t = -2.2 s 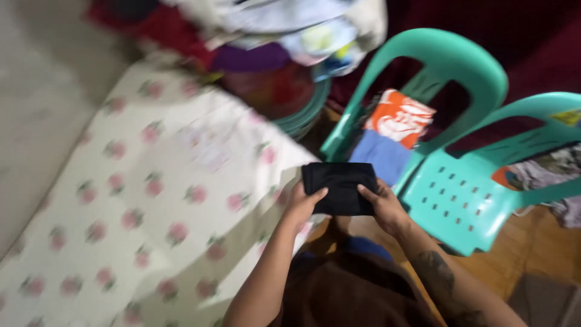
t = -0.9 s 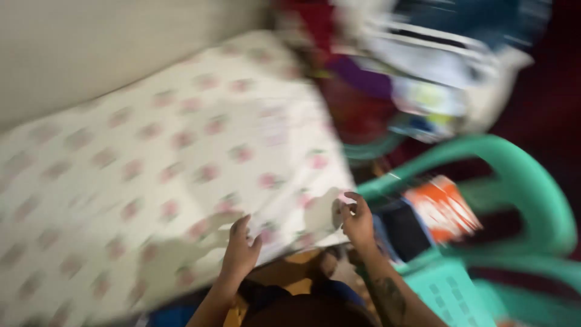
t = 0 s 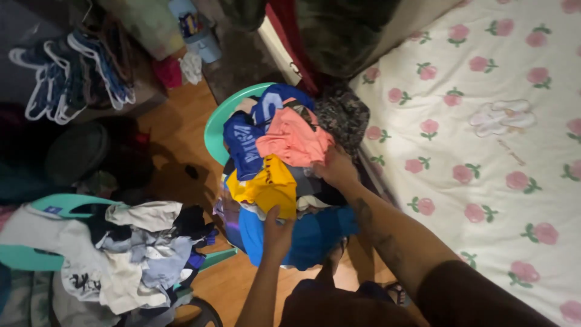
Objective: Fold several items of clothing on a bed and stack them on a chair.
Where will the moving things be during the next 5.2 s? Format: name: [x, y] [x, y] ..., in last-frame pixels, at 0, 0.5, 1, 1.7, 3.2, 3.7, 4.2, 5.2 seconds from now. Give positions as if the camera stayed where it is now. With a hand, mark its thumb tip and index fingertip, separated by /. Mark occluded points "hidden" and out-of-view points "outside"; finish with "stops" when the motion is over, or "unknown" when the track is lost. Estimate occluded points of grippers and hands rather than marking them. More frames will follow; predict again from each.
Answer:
coral pink printed T-shirt: [295, 139] [323, 177] [514, 199] [514, 250] [556, 222] [501, 248] [506, 247] [494, 250]
left hand: [290, 217]/[279, 206] [330, 201]/[331, 188] [542, 167]/[568, 202] [417, 174]/[402, 149] [444, 167]/[439, 159] [346, 192]/[351, 186] [424, 188]/[423, 179] [434, 150]/[421, 135]
right hand: [314, 164]/[327, 155] [378, 201]/[369, 200] [480, 250]/[490, 241] outside outside outside outside outside

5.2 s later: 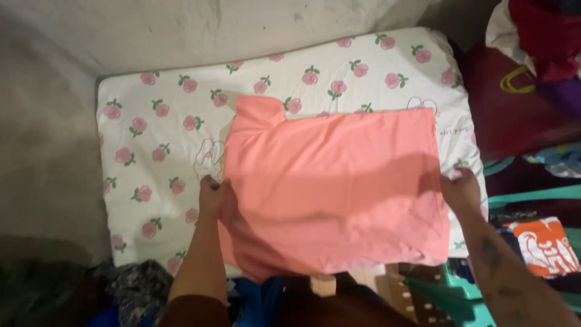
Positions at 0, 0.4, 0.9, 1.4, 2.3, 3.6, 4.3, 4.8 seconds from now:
coral pink printed T-shirt: [331, 191] [330, 180] [333, 161] [335, 166] [333, 176] [330, 175] [334, 184] [328, 191]
left hand: [228, 180]/[213, 178] [231, 137]/[234, 142] [227, 124]/[200, 113] [248, 241]/[245, 246] [235, 272]/[234, 265] [225, 218]/[213, 224] [237, 142]/[219, 141] [205, 177]/[204, 175]
right hand: [441, 176]/[457, 167] [417, 123]/[413, 126] [414, 77]/[430, 62] [430, 228]/[434, 236] [452, 256]/[448, 243] [431, 201]/[443, 213] [415, 138]/[407, 117] [438, 141]/[441, 140]

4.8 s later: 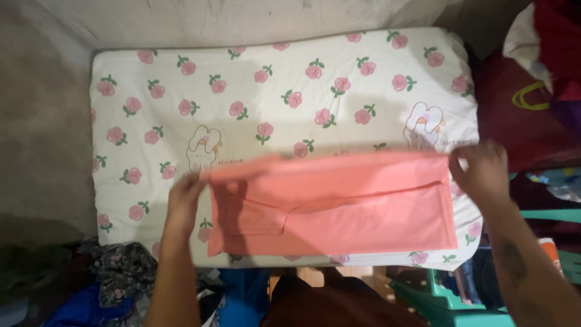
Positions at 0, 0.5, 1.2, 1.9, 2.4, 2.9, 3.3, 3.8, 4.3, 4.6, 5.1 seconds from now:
coral pink printed T-shirt: [334, 204] [329, 222] [334, 230] [296, 229] [290, 229] [274, 234] [264, 233] [266, 230] [268, 231] [270, 231] [312, 224]
left hand: [205, 181]/[204, 178] [226, 253]/[221, 248] [273, 247]/[265, 233] [344, 231]/[332, 205] [329, 243]/[332, 213] [337, 246]/[328, 221] [271, 230]/[260, 212] [282, 236]/[274, 213] [298, 247]/[269, 209] [300, 251]/[272, 209] [341, 239]/[320, 204]
right hand: [454, 158]/[458, 158] [448, 246]/[446, 238] [439, 224]/[455, 217] [359, 233]/[366, 209] [347, 240]/[350, 208] [338, 228]/[339, 226] [288, 252]/[294, 214] [292, 240]/[299, 204] [313, 200]/[323, 199] [314, 200]/[331, 191] [349, 219]/[355, 210]

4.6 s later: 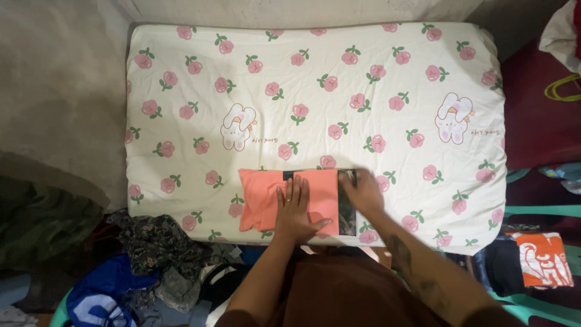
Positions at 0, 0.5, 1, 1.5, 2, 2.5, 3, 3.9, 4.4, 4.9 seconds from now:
coral pink printed T-shirt: [300, 202] [340, 195] [314, 200] [339, 194] [355, 192] [360, 187] [357, 190] [474, 270] outside [570, 314]
left hand: [328, 220]/[302, 180] [369, 206]/[349, 175] [298, 188]/[286, 180] [316, 189]/[305, 166] [336, 163]/[329, 168] [357, 175]/[345, 157] [343, 190]/[329, 169] [474, 258]/[471, 241] [578, 318]/[573, 305] [556, 286]/[551, 279]
right hand: [341, 173]/[357, 167] [375, 191]/[380, 184] [338, 206]/[342, 201] [361, 196]/[361, 193] [376, 184]/[383, 176] [367, 183]/[382, 159] [370, 190]/[386, 169] [507, 280]/[493, 273] outside outside

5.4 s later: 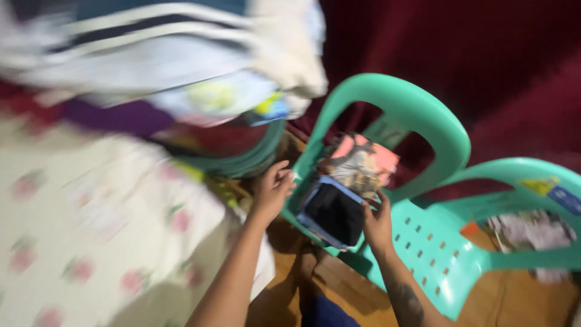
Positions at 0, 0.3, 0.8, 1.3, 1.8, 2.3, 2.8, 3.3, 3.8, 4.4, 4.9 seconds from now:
left hand: [290, 175]/[285, 165] outside outside outside outside outside outside outside outside outside outside
right hand: [365, 203]/[379, 191] [245, 255]/[245, 231] outside outside outside outside outside [149, 307]/[140, 272] [123, 304]/[114, 285] [134, 257]/[128, 212] [147, 241]/[159, 212]

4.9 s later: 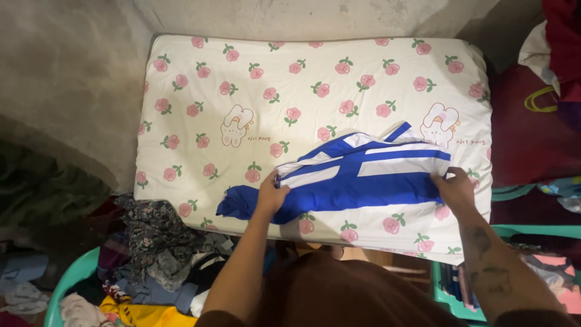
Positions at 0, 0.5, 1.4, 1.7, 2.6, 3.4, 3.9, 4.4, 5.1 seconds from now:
blue number 10 jersey: [350, 177] [374, 191] [341, 153] [345, 155] [349, 180] [328, 178] [321, 172] [326, 158] [331, 146]
left hand: [290, 187]/[281, 172] [270, 202]/[272, 196] [261, 212]/[245, 215] [277, 208]/[279, 206] [271, 231]/[255, 223] [211, 158]/[194, 152] [279, 108]/[278, 102] [280, 104]/[273, 98] [270, 127]/[255, 110]
right hand: [432, 176]/[450, 171] [508, 193]/[497, 194] [415, 218]/[427, 214] [459, 202]/[456, 199] [452, 254]/[449, 249] [422, 105]/[432, 109] [420, 100]/[431, 99] [418, 89]/[427, 83] [428, 120]/[448, 105]

